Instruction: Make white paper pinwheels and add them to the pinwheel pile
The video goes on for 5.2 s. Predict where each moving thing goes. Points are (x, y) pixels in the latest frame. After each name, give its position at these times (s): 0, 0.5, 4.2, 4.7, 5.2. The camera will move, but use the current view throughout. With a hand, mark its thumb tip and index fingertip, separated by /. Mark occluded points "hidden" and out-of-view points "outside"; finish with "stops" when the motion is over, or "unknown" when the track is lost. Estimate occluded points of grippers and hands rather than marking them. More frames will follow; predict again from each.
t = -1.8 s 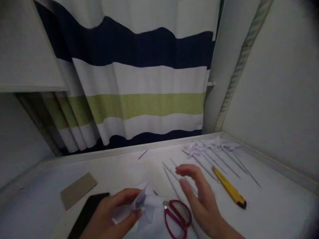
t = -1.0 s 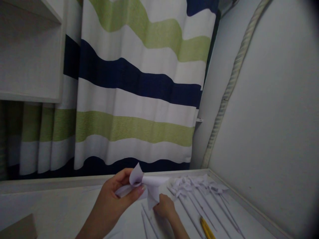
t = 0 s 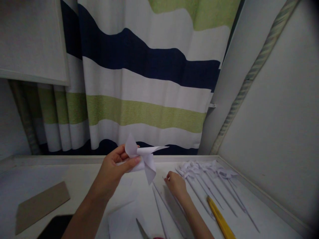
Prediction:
white paper pinwheel: (142, 157) (144, 156) hidden hidden (178, 206)

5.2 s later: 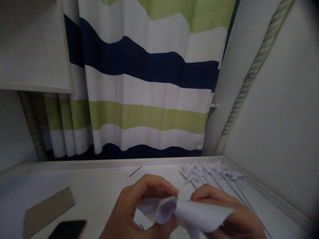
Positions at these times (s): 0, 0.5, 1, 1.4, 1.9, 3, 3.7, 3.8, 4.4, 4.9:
white paper pinwheel: (180, 211) (168, 184) (164, 176) (166, 173) (199, 154) (168, 181) (204, 159) (214, 161) (231, 173) (224, 175)
left hand: (178, 215)/(173, 194) (168, 185)/(160, 167) (163, 177)/(156, 162) (145, 158)/(149, 157) (138, 153)/(140, 151) (168, 192)/(177, 190) (141, 157)/(139, 149) (141, 157)/(139, 148) (142, 155)/(141, 149) (144, 160)/(144, 151)
right hand: (196, 215)/(192, 222) (183, 200)/(176, 194) (176, 195)/(171, 187) (180, 187)/(175, 180) (209, 163)/(208, 162) (185, 186)/(177, 183) (214, 170)/(213, 169) (222, 172)/(222, 171) (241, 185)/(242, 184) (250, 166)/(250, 164)

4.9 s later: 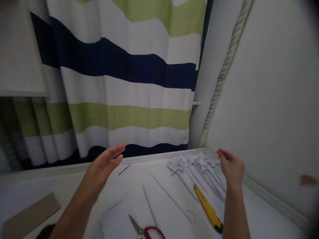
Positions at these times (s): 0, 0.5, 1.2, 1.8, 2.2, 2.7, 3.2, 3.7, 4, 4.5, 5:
white paper sheet: (120, 221) (120, 221) outside outside outside outside outside outside outside outside outside
red-handled scissors: (145, 232) (145, 232) outside outside outside outside outside stops
left hand: (123, 157)/(124, 149) (122, 226)/(123, 212) (104, 219)/(104, 211) (92, 220)/(88, 218) (76, 219)/(72, 220) (101, 218)/(98, 222) outside/(140, 212) (128, 229)/(134, 229) (133, 229)/outside (141, 228)/outside (127, 220)/(121, 233)
right hand: (218, 153)/(218, 151) (150, 212)/(151, 204) outside (147, 237)/(148, 230) outside outside (155, 232)/(159, 196) (150, 198)/(147, 188) (149, 214)/(151, 217) (149, 220)/(149, 228) (157, 203)/(159, 209)

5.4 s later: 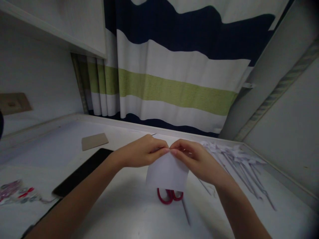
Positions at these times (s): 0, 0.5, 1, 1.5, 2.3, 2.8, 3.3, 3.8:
white paper sheet: (167, 171) (167, 170) (172, 168) (168, 166) (162, 159) (159, 154) (152, 139) (150, 143)
red-handled scissors: (169, 194) (169, 194) (169, 194) (169, 194) (169, 194) (169, 194) (167, 185) (173, 164)
left hand: (168, 151)/(164, 159) (169, 151)/(164, 159) (164, 149)/(157, 156) (161, 147)/(151, 157) (156, 143)/(147, 152) (152, 140)/(144, 148) (146, 128)/(142, 135) (144, 129)/(145, 136)
right hand: (175, 150)/(172, 154) (174, 152)/(172, 159) (183, 151)/(181, 155) (184, 150)/(184, 154) (189, 145)/(191, 151) (188, 145)/(196, 157) (161, 183)/(167, 179) (170, 161)/(170, 161)

